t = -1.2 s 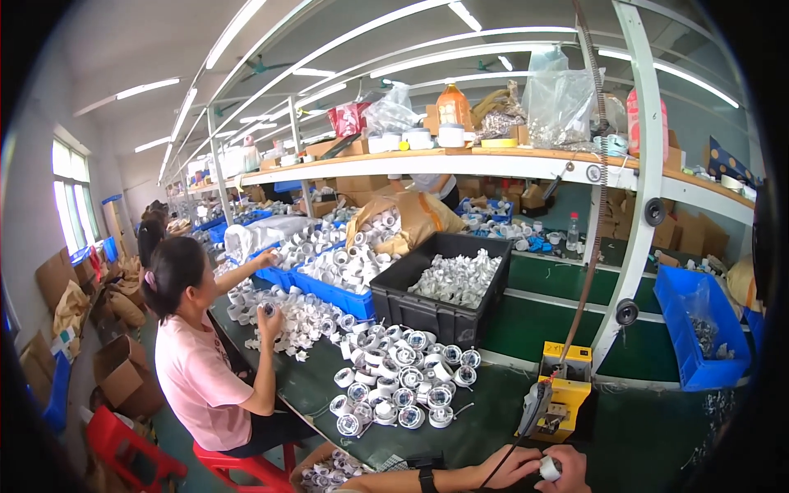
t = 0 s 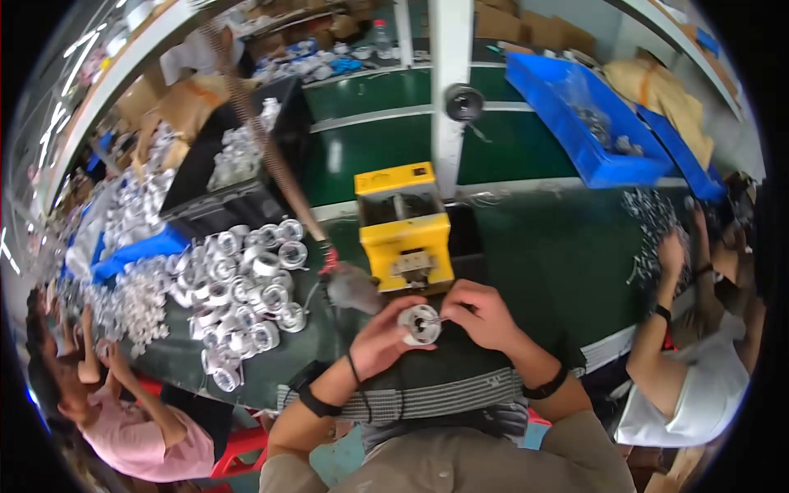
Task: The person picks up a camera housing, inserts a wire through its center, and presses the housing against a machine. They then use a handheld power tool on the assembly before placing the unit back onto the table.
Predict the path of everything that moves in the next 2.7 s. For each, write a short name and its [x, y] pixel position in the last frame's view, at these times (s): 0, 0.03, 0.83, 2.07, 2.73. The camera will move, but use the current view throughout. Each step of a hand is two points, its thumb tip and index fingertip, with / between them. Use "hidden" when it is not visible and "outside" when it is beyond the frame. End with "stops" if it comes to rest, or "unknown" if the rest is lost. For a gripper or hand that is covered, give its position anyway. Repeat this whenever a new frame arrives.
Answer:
white round camera housing: [419, 324] [421, 325] [440, 320] [433, 326] [426, 319]
left hand: [411, 328]/[427, 301] [402, 321]/[424, 302] [426, 309]/[446, 293] [420, 321]/[432, 299] [409, 320]/[416, 284]
right hand: [450, 311]/[452, 312] [447, 313]/[451, 313] [461, 322]/[474, 320] [446, 314]/[452, 323] [446, 325]/[439, 314]

